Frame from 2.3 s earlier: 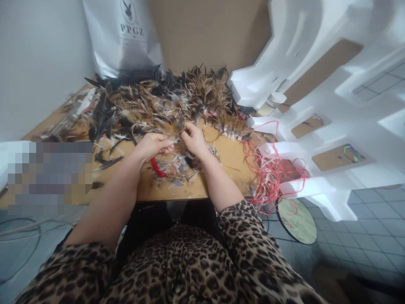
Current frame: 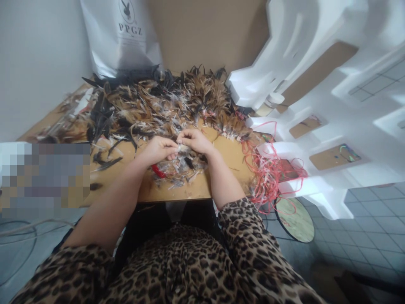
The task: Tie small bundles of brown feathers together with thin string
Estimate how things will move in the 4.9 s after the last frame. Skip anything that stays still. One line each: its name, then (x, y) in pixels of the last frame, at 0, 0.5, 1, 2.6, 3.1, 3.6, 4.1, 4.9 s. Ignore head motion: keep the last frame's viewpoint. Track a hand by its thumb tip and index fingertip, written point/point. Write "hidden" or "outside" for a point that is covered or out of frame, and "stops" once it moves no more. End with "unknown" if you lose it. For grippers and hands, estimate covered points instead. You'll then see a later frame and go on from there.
small bundle of brown feathers: (177, 142) (171, 124) (168, 126) (184, 133) (172, 121) (175, 127) (176, 130) (175, 134)
left hand: (180, 151)/(180, 151) (170, 135)/(170, 135) (166, 135)/(166, 134) (176, 143)/(176, 143) (167, 136)/(167, 131) (168, 139)/(169, 134) (170, 143)/(171, 139) (173, 147)/(172, 148)
right hand: (178, 141)/(178, 143) (173, 136)/(173, 138) (170, 136)/(170, 138) (174, 132)/(177, 136) (173, 131)/(177, 130) (173, 136)/(174, 136) (174, 137)/(179, 135) (175, 142)/(186, 139)

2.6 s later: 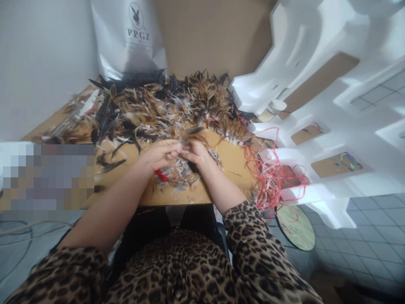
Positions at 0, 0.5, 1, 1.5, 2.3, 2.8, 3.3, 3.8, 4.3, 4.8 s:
small bundle of brown feathers: (189, 138) (177, 125) (180, 131) (181, 134) (179, 138) (181, 139) (179, 143) (177, 141) (176, 143) (177, 145)
left hand: (181, 147)/(180, 147) (171, 140)/(172, 135) (172, 142)/(174, 138) (174, 147)/(176, 143) (177, 151)/(176, 152) (180, 145)/(179, 146) (181, 151)/(180, 154) (179, 152)/(178, 151) stops
right hand: (179, 136)/(181, 140) (178, 135)/(182, 135) (178, 141)/(178, 141) (179, 141)/(183, 139) (180, 146)/(190, 144) (179, 147)/(187, 146) (180, 151)/(184, 149) (183, 147)/(183, 143) (177, 148)/(172, 140) (181, 151)/(176, 149)

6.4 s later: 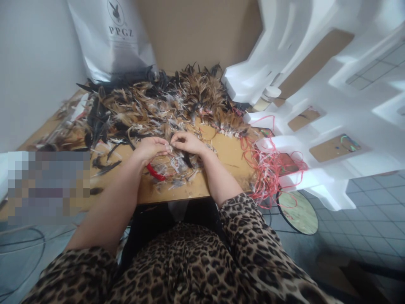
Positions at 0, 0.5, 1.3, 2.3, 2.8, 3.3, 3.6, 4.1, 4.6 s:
small bundle of brown feathers: (168, 140) (169, 138) (168, 137) (167, 136) (170, 135) (169, 133) (153, 116) (168, 125) (166, 127)
left hand: (171, 149)/(168, 145) (167, 146)/(169, 141) (165, 144)/(168, 142) (166, 144)/(168, 142) (167, 146)/(169, 145) (169, 144)/(168, 145) (158, 133)/(155, 130) (168, 137)/(167, 136) (170, 141)/(167, 140)
right hand: (174, 145)/(172, 146) (174, 144)/(171, 144) (173, 143)/(170, 144) (173, 142)/(169, 142) (179, 138)/(177, 139) (179, 136)/(177, 135) (186, 120)/(186, 122) (172, 131)/(175, 133) (170, 134)/(172, 136)

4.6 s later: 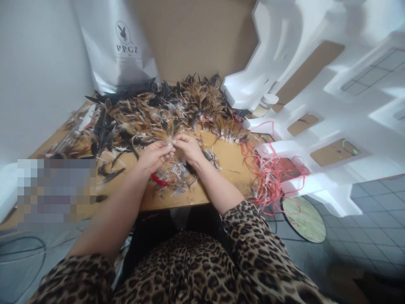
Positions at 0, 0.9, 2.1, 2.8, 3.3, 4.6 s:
right hand: (172, 142)/(174, 143) (172, 142)/(174, 144) (173, 140)/(175, 144) (172, 141)/(174, 143) (171, 144)/(174, 146) (233, 134)/(232, 133)

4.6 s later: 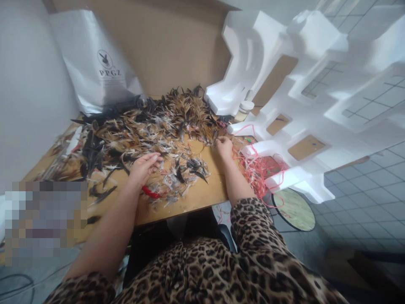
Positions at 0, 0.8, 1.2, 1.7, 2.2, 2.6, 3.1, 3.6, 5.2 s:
small bundle of brown feathers: (159, 150) (153, 149) (138, 145) (138, 151) (142, 140) (141, 142) (146, 142) (144, 140) (148, 141)
round white jar lid: (247, 105) (247, 105) (247, 105) (247, 105) (247, 105) (245, 103) (244, 102) (240, 112) (234, 120)
left hand: (158, 158)/(159, 155) (152, 156)/(152, 156) (137, 151)/(140, 157) (143, 161)/(140, 158) (140, 143)/(137, 144) (138, 143)/(133, 145) (142, 144)/(138, 145) (142, 144)/(136, 143) (146, 144)/(141, 144)
right hand: (218, 140)/(217, 140) (237, 122)/(236, 120) (247, 105)/(248, 104) (240, 107)/(239, 106) (251, 110)/(256, 110) (241, 105)/(255, 101) (241, 104)/(253, 99) (238, 118)/(249, 113) unknown

